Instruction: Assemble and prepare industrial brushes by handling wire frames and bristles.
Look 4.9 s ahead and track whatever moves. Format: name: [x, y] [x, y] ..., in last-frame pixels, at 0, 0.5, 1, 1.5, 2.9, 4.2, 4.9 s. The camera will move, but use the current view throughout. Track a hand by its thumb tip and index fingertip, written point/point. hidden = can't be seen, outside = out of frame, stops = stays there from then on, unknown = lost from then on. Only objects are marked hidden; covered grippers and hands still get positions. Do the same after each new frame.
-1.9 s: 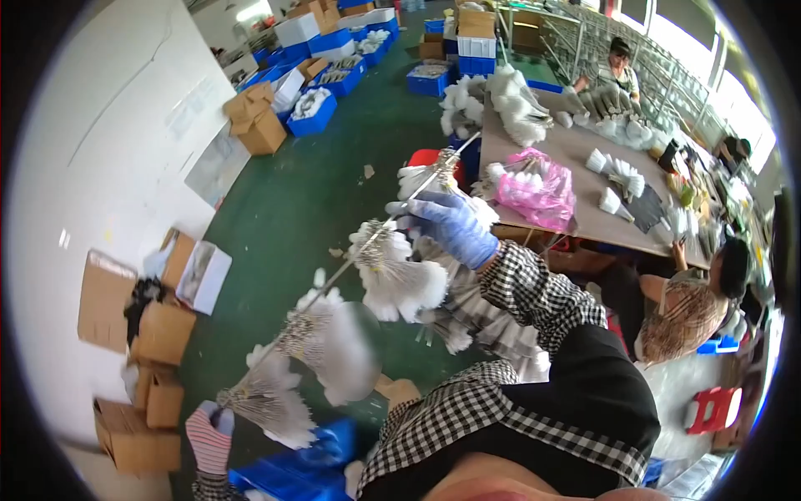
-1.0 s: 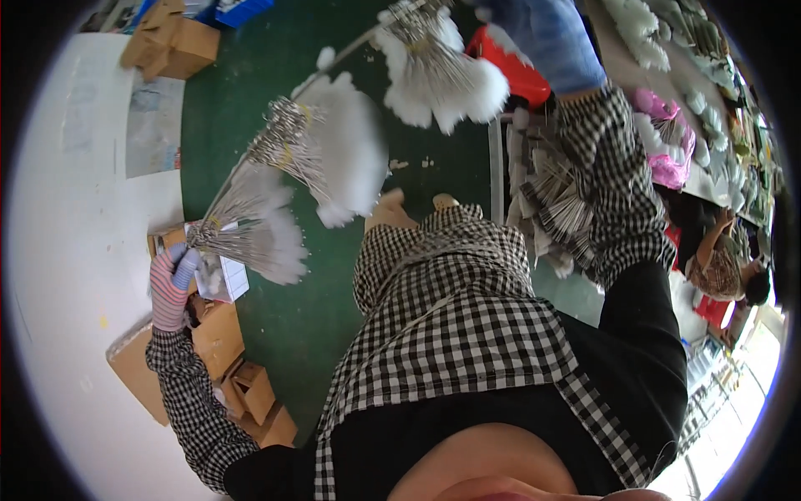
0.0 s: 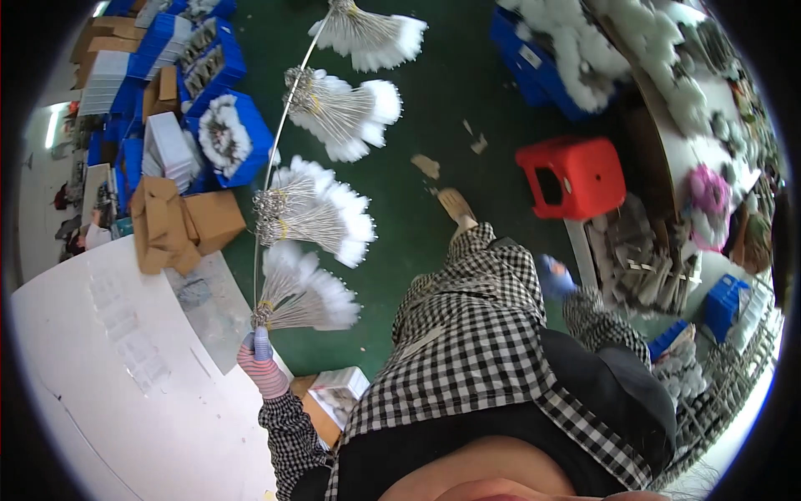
metal rod strung with white brush bundles: [313, 157] [333, 131] [332, 97] [346, 91] [405, 24] hidden hidden
left hand: [262, 329]/[265, 334] [287, 272]/[293, 290] [263, 255]/[263, 261] [292, 231]/[295, 241] [233, 130]/[231, 131] unknown
right hand: [533, 276]/[538, 261] [616, 260]/[615, 262] [545, 261]/[550, 259] [506, 220]/[507, 212] outside unknown

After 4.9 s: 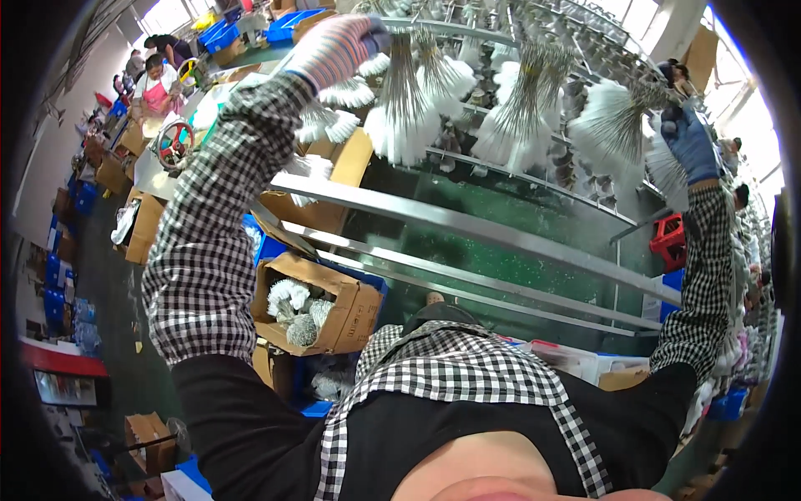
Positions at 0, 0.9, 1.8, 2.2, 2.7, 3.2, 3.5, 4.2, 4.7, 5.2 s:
metal rod strung with white brush bundles: [551, 94] [503, 206] [450, 206] [409, 200] [399, 186] [402, 182] [397, 183] [361, 200] [387, 181] [387, 181]
left hand: [380, 44]/[377, 38] [365, 300]/[367, 290] [361, 263]/[361, 260] [339, 276]/[338, 271] [344, 277]/[338, 276] [349, 275]/[348, 268] [336, 285]/[339, 273] [336, 278]/[338, 276] [343, 273]/[344, 269] [301, 287]/[301, 281]
right hand: [683, 101]/[671, 96] [583, 183]/[576, 183] [514, 170]/[510, 174] [456, 158]/[451, 163] [422, 149]/[424, 154] [417, 143]/[423, 146] [404, 150]/[404, 153] [395, 154]/[397, 159] [422, 177]/[421, 175] [544, 192]/[536, 186]

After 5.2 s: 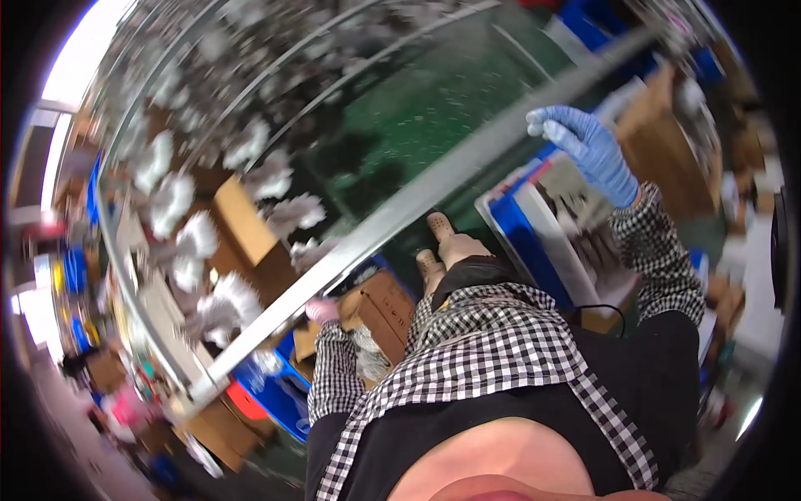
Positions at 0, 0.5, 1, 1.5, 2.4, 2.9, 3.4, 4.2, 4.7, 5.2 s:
left hand: [322, 295]/[319, 290] [363, 358]/[357, 357] [457, 226]/[455, 220] [496, 175]/[495, 174] [532, 100]/[528, 100] [549, 97]/[543, 95] [574, 76]/[572, 76] [537, 111]/[534, 110] [541, 73]/[537, 70] [509, 54]/[507, 53]
right hand: [546, 131]/[531, 121] [565, 235]/[561, 233] [585, 293]/[581, 297] [591, 294]/[588, 296] [614, 111]/[613, 113] [592, 106]/[595, 106] [617, 102]/[616, 103] [675, 143]/[664, 141] [672, 157]/[663, 155] [651, 98]/[644, 97]

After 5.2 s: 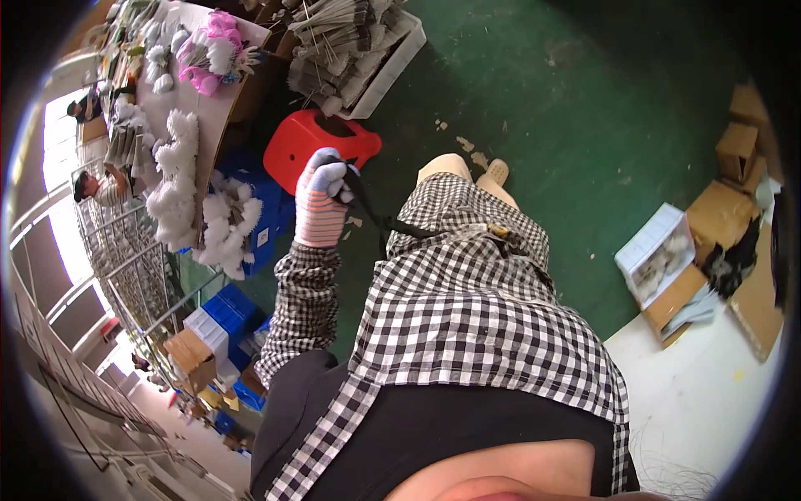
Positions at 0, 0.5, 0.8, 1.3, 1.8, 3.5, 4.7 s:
left hand: [344, 164]/[345, 161] [510, 138]/[510, 139] [515, 115]/[515, 107] [435, 139]/[436, 142] [418, 145]/[415, 162] [516, 199]/[509, 201] [489, 189]/[487, 187]
right hand: [556, 316]/[556, 305] [544, 228]/[538, 201] [525, 222]/[515, 196] [507, 219]/[503, 192] [479, 228]/[482, 200] [545, 221]/[542, 193] [551, 228]/[546, 212]

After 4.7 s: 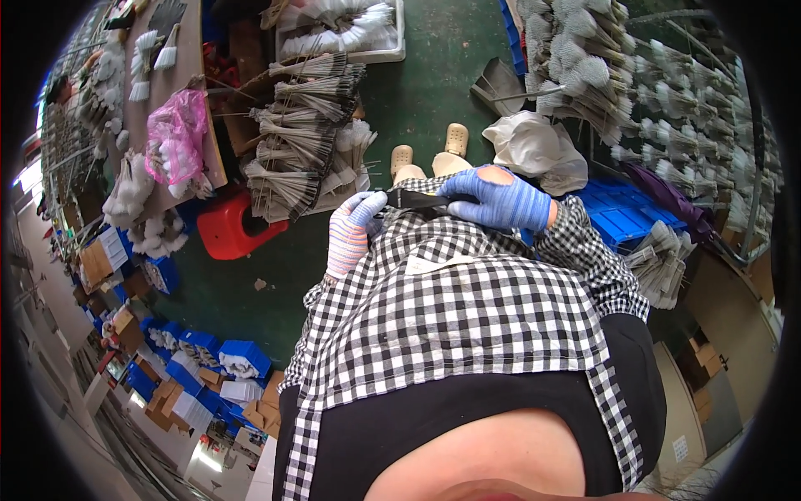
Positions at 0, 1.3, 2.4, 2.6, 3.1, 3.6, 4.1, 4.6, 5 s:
left hand: [380, 197]/[381, 195] [346, 188]/[365, 182] [344, 220]/[357, 215] [353, 223]/[363, 213] [370, 225]/[382, 220] [367, 229]/[368, 233] [366, 234]/[366, 220] [322, 268]/[325, 266] [340, 213]/[348, 217]
right hand: [453, 213]/[446, 198] [383, 228]/[376, 196] [378, 215]/[365, 197] [378, 220]/[362, 203] [385, 244]/[363, 214] [385, 245]/[369, 217] [368, 218]/[359, 196] [372, 262]/[359, 244] [368, 230]/[369, 222]

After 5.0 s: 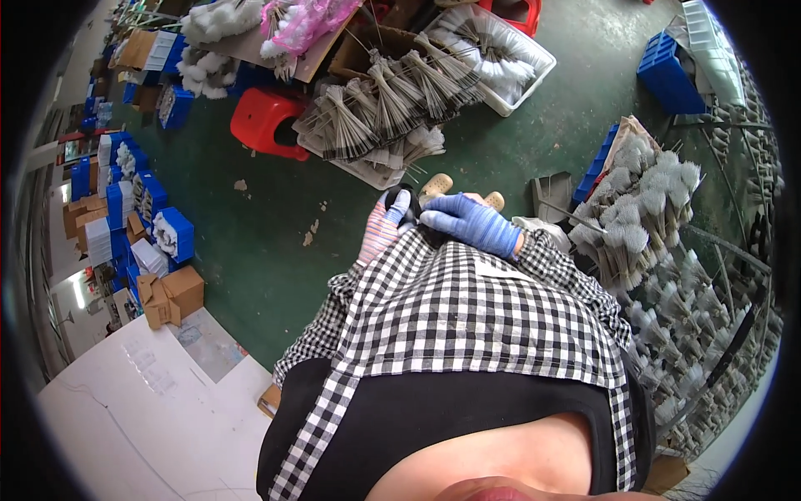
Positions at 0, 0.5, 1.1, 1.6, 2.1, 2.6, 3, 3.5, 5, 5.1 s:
left hand: [406, 195]/[410, 203] [426, 202]/[431, 196] [416, 196]/[422, 190] [417, 203]/[415, 180] [459, 186]/[468, 184] [468, 201]/[468, 190] [471, 205]/[469, 193] [467, 169]/[457, 168] [463, 3]/[461, 12] outside/[469, 8]
right hand: [429, 221]/[427, 217] [432, 235]/[436, 214] [431, 224]/[438, 216] [469, 185]/[465, 187] [467, 210]/[478, 175] [477, 216]/[489, 137] [464, 215]/[474, 140] [509, 201]/[504, 160] [576, 4]/[563, 2] outside

